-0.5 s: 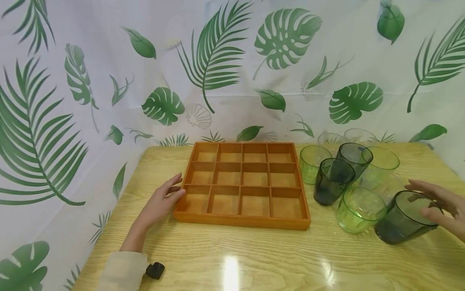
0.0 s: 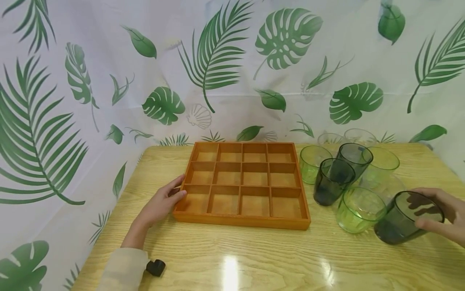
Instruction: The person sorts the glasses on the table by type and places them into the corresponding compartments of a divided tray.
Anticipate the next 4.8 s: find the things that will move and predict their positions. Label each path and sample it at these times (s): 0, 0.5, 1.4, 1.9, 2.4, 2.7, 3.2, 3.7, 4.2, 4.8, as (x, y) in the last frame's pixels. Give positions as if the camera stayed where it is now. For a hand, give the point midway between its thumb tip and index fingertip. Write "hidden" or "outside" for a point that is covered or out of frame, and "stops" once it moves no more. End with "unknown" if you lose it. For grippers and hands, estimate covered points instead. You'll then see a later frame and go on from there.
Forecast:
dark gray glass: (407, 217) (407, 218) hidden hidden (430, 188) (410, 183) (367, 181) (326, 182) (301, 188) (275, 183)

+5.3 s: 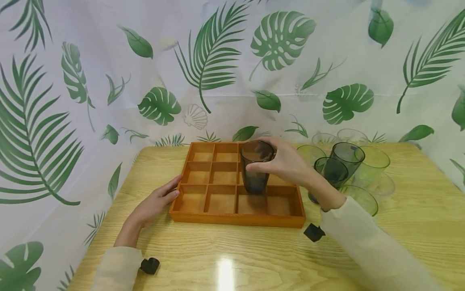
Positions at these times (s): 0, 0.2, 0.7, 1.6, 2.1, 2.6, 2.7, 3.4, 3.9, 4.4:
dark gray glass: (256, 167) (251, 161) (240, 145) (226, 140) (225, 145) stops
right hand: (256, 153) (252, 147) (242, 132) (232, 130) (232, 139) (240, 136) (243, 137) (267, 152) (295, 161) (333, 162)

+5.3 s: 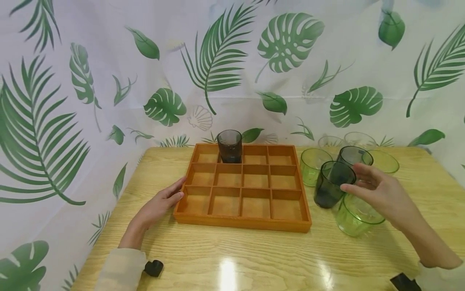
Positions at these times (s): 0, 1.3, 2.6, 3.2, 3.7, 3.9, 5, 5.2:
dark gray glass: (333, 185) (333, 185) (332, 175) (315, 178) (293, 182) (283, 185) (260, 163) (260, 156)
right hand: (346, 173) (337, 173) (338, 161) (320, 165) (298, 168) (289, 169) (266, 150) (265, 144)

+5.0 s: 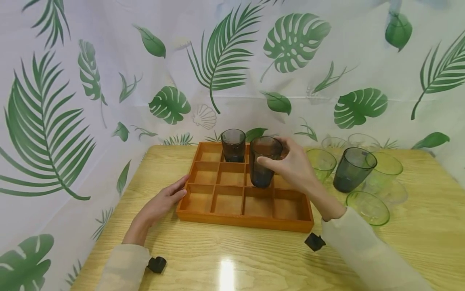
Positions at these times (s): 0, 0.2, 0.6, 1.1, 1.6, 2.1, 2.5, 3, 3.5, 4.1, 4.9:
dark gray glass: (264, 162) (264, 155) (265, 139) (263, 137) (261, 146) stops
right hand: (270, 150) (269, 144) (270, 129) (267, 129) (266, 138) (270, 137) (282, 134) (304, 144) (332, 152) (364, 155) (364, 157)

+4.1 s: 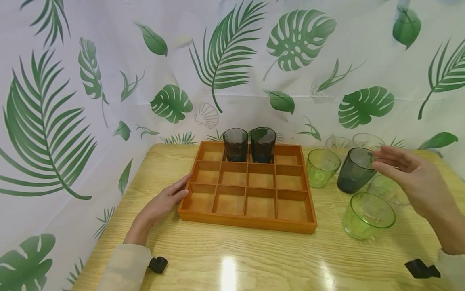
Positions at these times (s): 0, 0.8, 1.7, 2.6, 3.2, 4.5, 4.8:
dark gray glass: (357, 171) (357, 171) (359, 171) (363, 166) (367, 160) (321, 169) (308, 174)
right hand: (370, 155) (370, 158) (358, 159) (367, 151) (372, 145) (325, 153) (312, 157)

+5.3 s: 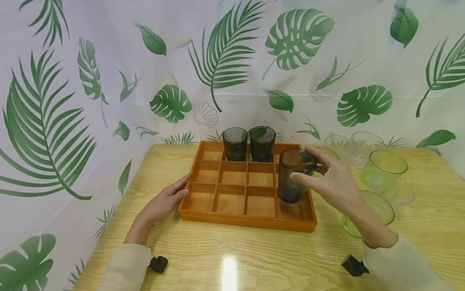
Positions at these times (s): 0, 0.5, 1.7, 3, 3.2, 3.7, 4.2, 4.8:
dark gray glass: (296, 175) (289, 164) (290, 139) (290, 145) stops
right hand: (300, 158) (294, 147) (294, 126) (304, 128) (310, 132) (335, 146) (375, 150) (390, 155)

